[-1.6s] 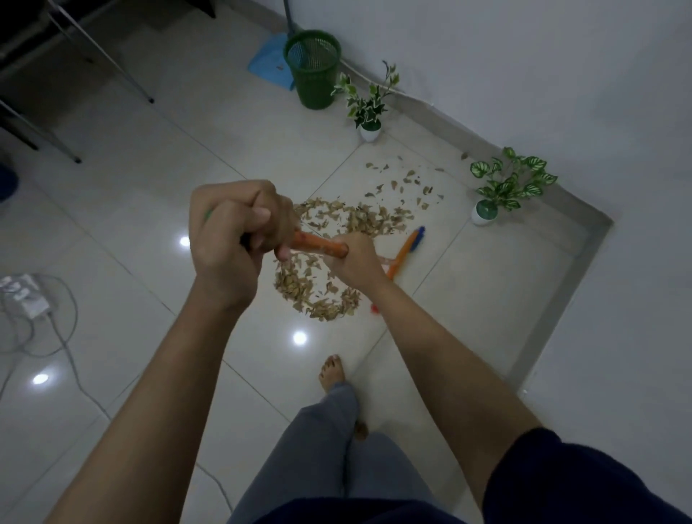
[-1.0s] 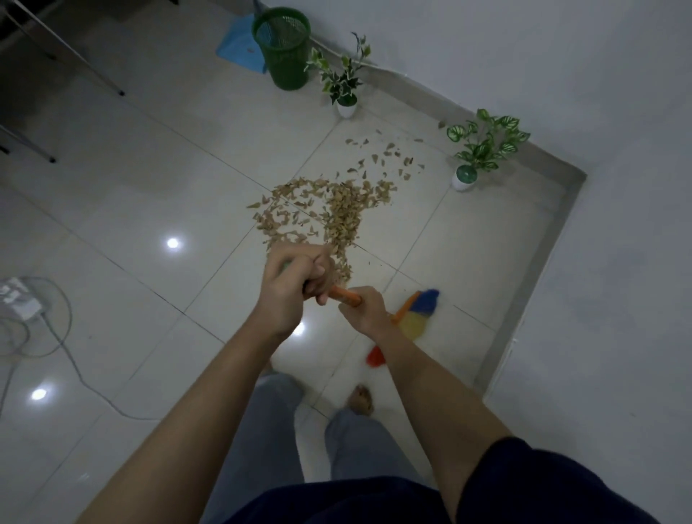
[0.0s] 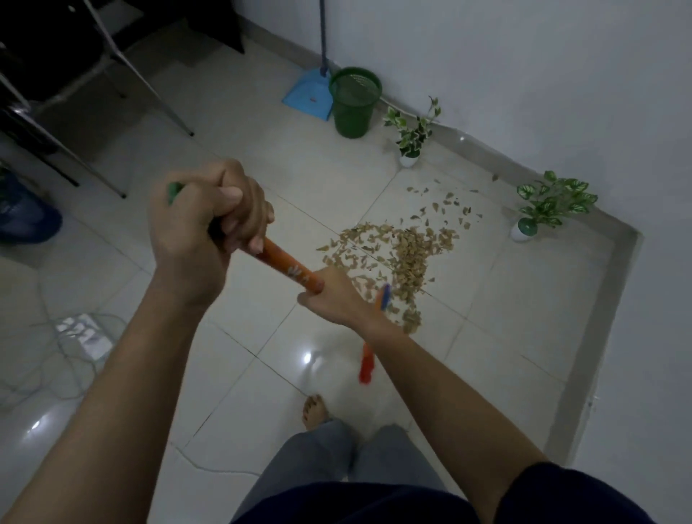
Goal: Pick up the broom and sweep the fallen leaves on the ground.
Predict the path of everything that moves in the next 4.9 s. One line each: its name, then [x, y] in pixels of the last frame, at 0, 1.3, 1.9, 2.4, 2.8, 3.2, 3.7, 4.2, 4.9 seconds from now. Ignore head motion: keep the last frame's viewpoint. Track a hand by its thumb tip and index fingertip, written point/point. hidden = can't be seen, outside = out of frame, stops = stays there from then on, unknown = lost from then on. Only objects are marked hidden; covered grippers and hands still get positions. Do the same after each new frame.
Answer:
orange broom: [310, 282] [295, 239] [272, 140] [251, 77] [260, 43] [325, 51] [359, 22] outside outside
pile of dry leaves: [395, 259] [404, 233] [404, 233] [355, 154] [314, 18] [381, 144] [408, 194] stops
left hand: [242, 189]/[246, 223] [284, 199]/[291, 215] [259, 59]/[258, 64] outside outside outside outside outside outside
right hand: [305, 298]/[320, 299] [278, 257]/[290, 263] [259, 173]/[264, 181] [264, 125]/[266, 126] [262, 85]/[264, 91] [326, 106]/[326, 102] [353, 73]/[353, 74] [380, 27]/[385, 12] outside

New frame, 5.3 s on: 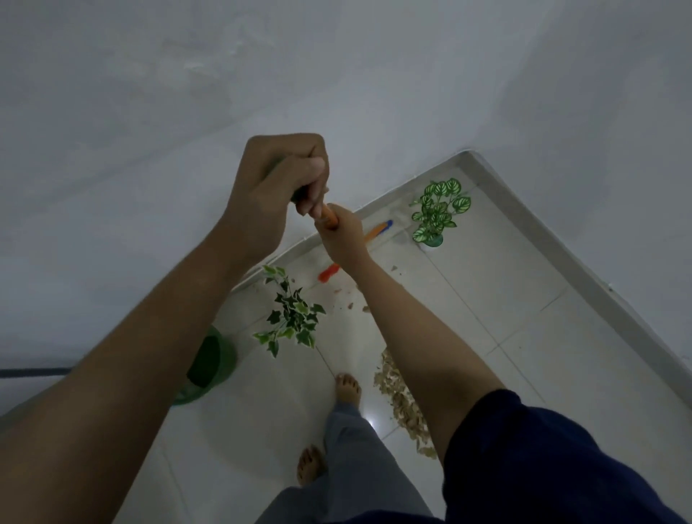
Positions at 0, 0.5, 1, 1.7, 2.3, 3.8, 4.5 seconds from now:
orange broom: [330, 219] [340, 189] [340, 209] [318, 214] [351, 234] [585, 420] outside
pile of dry leaves: [400, 394] [400, 394] [441, 336] [414, 300] [414, 300] outside outside
left hand: [321, 162]/[311, 198] [339, 133]/[328, 154] [336, 152]/[323, 169] [315, 155]/[306, 172] [334, 139]/[314, 171] outside outside
right hand: [322, 223]/[328, 228] [332, 209]/[336, 210] [329, 228]/[327, 234] [313, 229]/[314, 235] [353, 242]/[359, 250] [509, 363]/[534, 393] [524, 519]/outside

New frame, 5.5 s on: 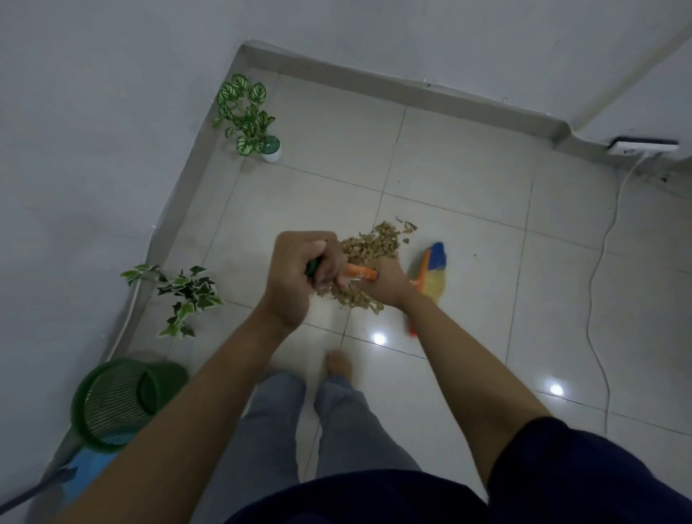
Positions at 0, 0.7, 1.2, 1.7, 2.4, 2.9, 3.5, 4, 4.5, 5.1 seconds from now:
orange broom: [368, 273] [382, 245] [283, 262] [318, 296] [176, 253] [173, 240] [139, 242] [119, 229] [146, 221] [307, 245]
pile of dry leaves: [365, 259] [365, 259] [339, 271] [347, 250] [347, 250] [304, 242] [67, 227] [67, 227] [126, 223] [290, 199]
left hand: [327, 239]/[330, 276] [347, 226]/[349, 250] [183, 248]/[190, 290] [255, 242]/[247, 289] outside [42, 199]/[10, 221] outside outside outside [237, 196]/[224, 223]
right hand: [352, 280]/[368, 290] [375, 259]/[389, 258] [288, 271]/[301, 274] [322, 296]/[331, 307] [244, 260]/[234, 272] [217, 235]/[214, 247] [200, 248]/[187, 254] [199, 236]/[181, 241] [209, 220]/[202, 232] [311, 258]/[321, 272]

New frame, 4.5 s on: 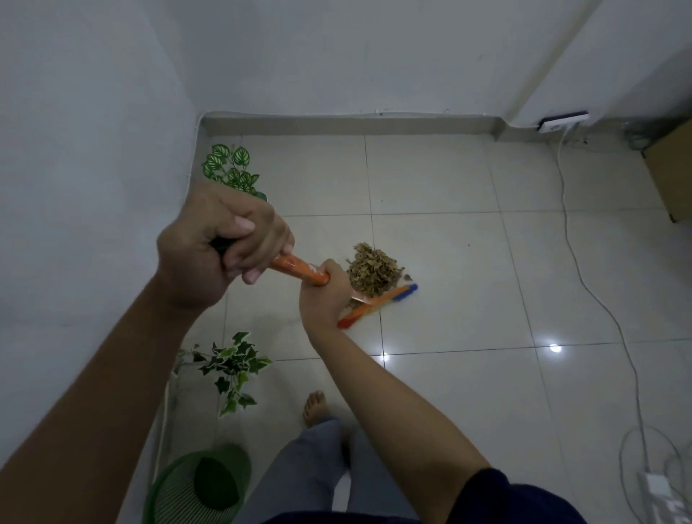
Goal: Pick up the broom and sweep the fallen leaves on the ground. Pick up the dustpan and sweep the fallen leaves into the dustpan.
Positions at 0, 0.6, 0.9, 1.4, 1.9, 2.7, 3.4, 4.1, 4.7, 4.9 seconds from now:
orange broom: [318, 277] [411, 264] [413, 235] [447, 260] [441, 233] [434, 270] outside hidden hidden hidden
pile of dry leaves: [374, 270] [446, 221] [474, 216] [477, 223] [477, 223] [386, 292] [376, 288] stops
left hand: [270, 220]/[247, 257] [399, 231]/[407, 254] [390, 151]/[400, 188] [451, 236]/[458, 265] [434, 214]/[448, 235] [438, 285]/[474, 302] unknown
right hand: [315, 269]/[316, 281] [384, 281]/[400, 289] [376, 256]/[395, 260] [412, 278]/[431, 281] [405, 251]/[416, 249] [396, 279]/[410, 274] [317, 505]/[357, 521] outside outside outside

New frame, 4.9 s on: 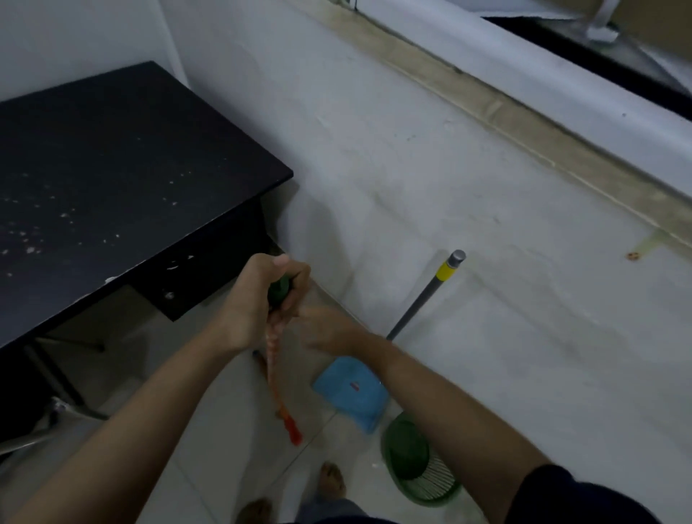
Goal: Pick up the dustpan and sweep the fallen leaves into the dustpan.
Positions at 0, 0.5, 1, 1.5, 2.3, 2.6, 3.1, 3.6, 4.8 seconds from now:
orange broom: [272, 348] [302, 341] [292, 363] outside hidden hidden hidden hidden hidden
blue long-handled dustpan: [354, 389] [358, 383] [356, 383] [323, 385] outside outside outside outside outside
left hand: [299, 263]/[284, 309] [303, 251]/[314, 310] [273, 268]/[292, 325] [62, 378]/[140, 427] unknown
right hand: [298, 335]/[294, 321] [443, 275]/[438, 283] [423, 291]/[424, 298] [433, 398]/[435, 392] outside unknown

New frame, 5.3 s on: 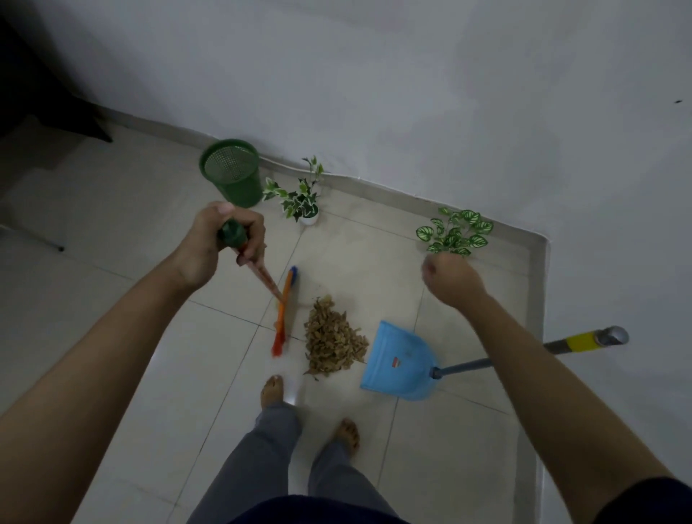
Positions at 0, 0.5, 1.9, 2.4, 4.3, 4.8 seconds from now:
orange broom: [265, 279] [206, 306] [154, 330] [210, 398] [275, 291] [387, 269]
pile of dry leaves: [332, 339] [332, 339] [332, 339] [278, 406] [387, 375] [387, 375]
left hand: [240, 189]/[256, 255] [143, 204]/[162, 265] [91, 278]/[73, 324] [163, 387]/[145, 436] [158, 232]/[184, 265] [361, 224]/[357, 253]
right hand: [431, 268]/[428, 272] [188, 284]/[202, 294] [185, 304]/[177, 327] [216, 379]/[218, 395] [285, 296]/[300, 302] [376, 288]/[393, 288]

